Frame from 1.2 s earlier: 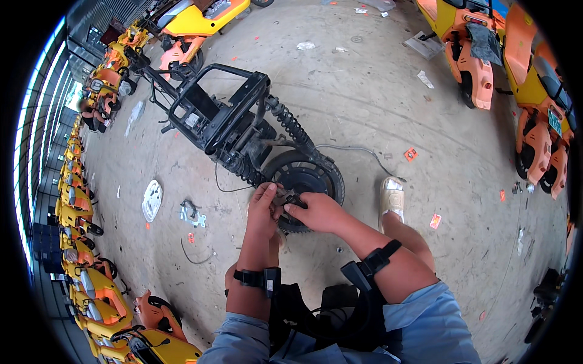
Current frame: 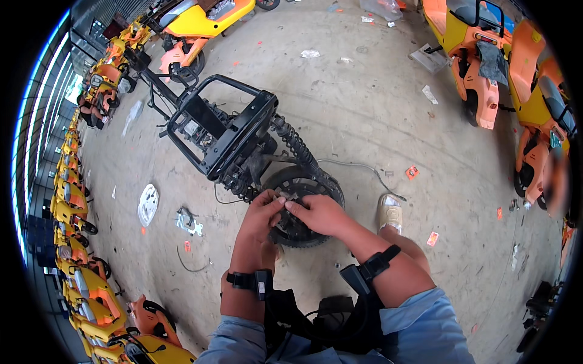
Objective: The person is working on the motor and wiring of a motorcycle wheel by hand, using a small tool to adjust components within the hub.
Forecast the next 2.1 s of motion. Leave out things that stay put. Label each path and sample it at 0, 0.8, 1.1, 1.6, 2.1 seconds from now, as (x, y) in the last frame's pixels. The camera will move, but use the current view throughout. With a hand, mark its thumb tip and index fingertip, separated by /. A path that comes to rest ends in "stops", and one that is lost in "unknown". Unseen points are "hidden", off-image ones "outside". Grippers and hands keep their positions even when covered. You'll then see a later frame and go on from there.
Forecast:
small black metal tool: (293, 199) (300, 217) (296, 209) (294, 191) (301, 210)
left hand: (281, 199)/(280, 199) (288, 211)/(288, 208) (283, 202)/(284, 198) (285, 184)/(278, 176) (292, 204)/(286, 197)
right hand: (288, 205)/(308, 217) (295, 226)/(313, 229) (291, 218)/(310, 221) (288, 196)/(306, 208) (297, 217)/(313, 225)

